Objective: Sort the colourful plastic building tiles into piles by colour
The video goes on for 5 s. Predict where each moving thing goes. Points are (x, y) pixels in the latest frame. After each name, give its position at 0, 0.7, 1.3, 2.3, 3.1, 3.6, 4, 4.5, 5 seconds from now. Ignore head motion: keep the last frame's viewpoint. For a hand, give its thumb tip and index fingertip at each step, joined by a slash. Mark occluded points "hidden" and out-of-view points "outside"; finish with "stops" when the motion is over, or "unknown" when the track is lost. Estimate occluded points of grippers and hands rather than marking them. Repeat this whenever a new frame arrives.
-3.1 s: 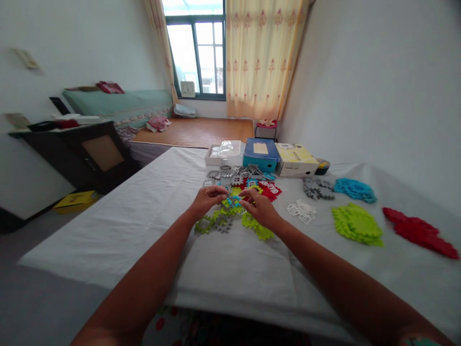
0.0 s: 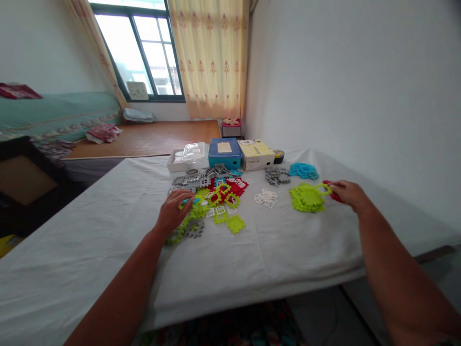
lime green open frame tile: hidden (200, 198) (294, 181) hidden hidden hidden hidden hidden hidden
lime green solid square tile: (236, 225) (236, 225) (236, 225) (234, 224) (298, 183) hidden hidden hidden hidden
lime green tile: hidden hidden hidden hidden (193, 197) (203, 202) (216, 208) (295, 190) (291, 190)
left hand: (194, 201)/(195, 200) (203, 207)/(205, 205) (194, 201)/(198, 199) (196, 212)/(194, 206) (186, 198)/(187, 196) (195, 201)/(197, 200) (208, 211)/(212, 206) (199, 206)/(203, 200) (197, 206)/(201, 202)

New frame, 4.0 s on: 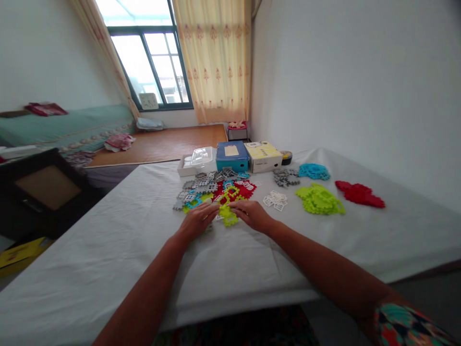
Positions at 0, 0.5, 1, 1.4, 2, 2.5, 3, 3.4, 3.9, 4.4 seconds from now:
lime green tile: (225, 210) (305, 190) (301, 191) hidden hidden hidden hidden hidden hidden hidden
red solid tile: hidden hidden hidden hidden hidden hidden (234, 202) (243, 193) (347, 180) hidden
left hand: (217, 213)/(221, 208) (208, 208)/(213, 203) (207, 209)/(210, 204) (206, 208)/(209, 204) (207, 208)/(211, 206) (211, 213)/(216, 207) (211, 211)/(211, 205) (209, 210)/(210, 207) (209, 205)/(210, 201) (215, 209)/(218, 205)
right hand: (232, 211)/(225, 207) (311, 181)/(308, 179) (303, 185)/(297, 183) (302, 192)/(299, 191) (242, 203)/(239, 191) (236, 207)/(230, 203) (234, 209)/(233, 200) (248, 188)/(246, 188) (356, 178)/(355, 177) (295, 181)/(290, 177)

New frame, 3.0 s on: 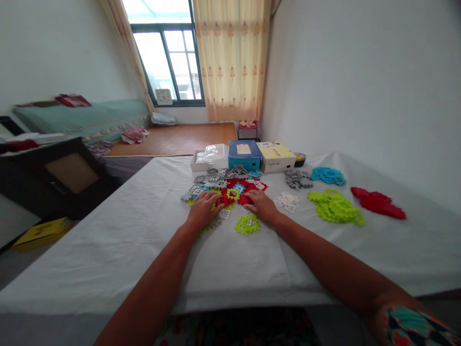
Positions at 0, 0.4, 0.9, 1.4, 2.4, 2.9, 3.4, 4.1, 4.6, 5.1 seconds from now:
red solid tile: (245, 199) (255, 191) (365, 187) hidden hidden hidden hidden hidden hidden hidden
red open frame tile: hidden hidden hidden hidden (320, 179) (357, 191) hidden hidden hidden hidden
red square frame tile: hidden hidden hidden hidden hidden hidden hidden (253, 197) (304, 178) hidden
left hand: (222, 206)/(222, 200) (220, 204)/(221, 202) (221, 200)/(222, 196) (227, 205)/(230, 201) (220, 202)/(224, 197) (209, 192)/(212, 188) (220, 206)/(224, 205) (226, 209)/(229, 205) (224, 208)/(224, 207) (223, 208)/(225, 206)
right hand: (245, 206)/(244, 197) (261, 187)/(257, 186) (376, 185)/(374, 184) (310, 183)/(305, 179) (312, 179)/(311, 179) (354, 185)/(354, 183) (249, 199)/(248, 193) (256, 190)/(253, 187) (315, 178)/(313, 176) (387, 185)/(385, 184)

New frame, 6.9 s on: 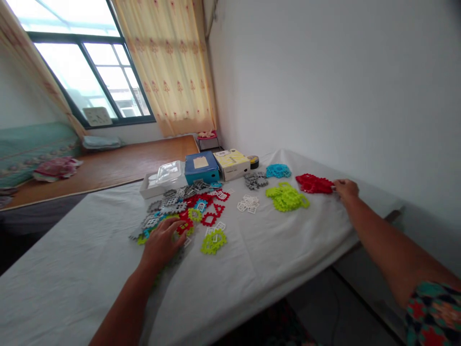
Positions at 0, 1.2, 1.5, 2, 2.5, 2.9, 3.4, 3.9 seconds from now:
red square frame tile: (209, 219) (279, 186) (324, 182) hidden hidden hidden hidden hidden
red square frame tile: hidden (209, 221) (209, 221) (202, 227) (202, 224) (259, 187) (304, 180) hidden
left hand: (184, 233)/(185, 225) (179, 230)/(184, 223) (196, 233)/(205, 224) (200, 234)/(205, 233) (199, 235)/(202, 233) (187, 232)/(192, 226) (196, 234)/(201, 230) (181, 230)/(178, 236)

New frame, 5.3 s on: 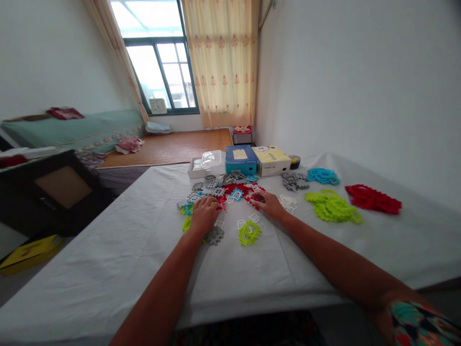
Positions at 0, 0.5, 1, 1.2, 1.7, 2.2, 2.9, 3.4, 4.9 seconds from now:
red triangle tile: (254, 200) (315, 190) (357, 189) hidden hidden hidden hidden hidden hidden
small red frame tile: hidden hidden hidden (233, 204) (235, 209) (368, 184) hidden hidden hidden
blue square tile: (236, 194) (236, 194) (236, 194) (236, 194) (236, 194) (236, 194) (236, 194) (236, 194) (240, 204)
left hand: (219, 210)/(221, 209) (221, 206)/(221, 204) (226, 208)/(228, 205) (229, 212)/(232, 213) (228, 214)/(233, 213) (223, 212)/(229, 210) (221, 212)/(226, 212) (219, 211)/(224, 211) (216, 209)/(221, 204)
right hand: (254, 203)/(251, 198) (319, 187)/(317, 186) (363, 179)/(360, 176) (286, 192)/(282, 188) (243, 210)/(237, 207) (374, 188)/(374, 188) (264, 196)/(259, 193) (240, 197)/(241, 200) (237, 210)/(237, 199)

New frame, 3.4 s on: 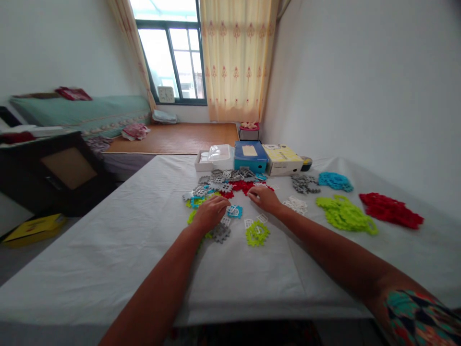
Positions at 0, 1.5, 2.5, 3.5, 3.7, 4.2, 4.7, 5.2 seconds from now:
blue square tile: (234, 211) (248, 202) hidden hidden hidden hidden hidden hidden
right hand: (248, 195)/(248, 198) (245, 208)/(246, 197) (293, 176)/(291, 171) (237, 200)/(237, 186) (238, 195)/(236, 188) (250, 194)/(249, 199) (258, 199)/(257, 189) (245, 210)/(245, 199)

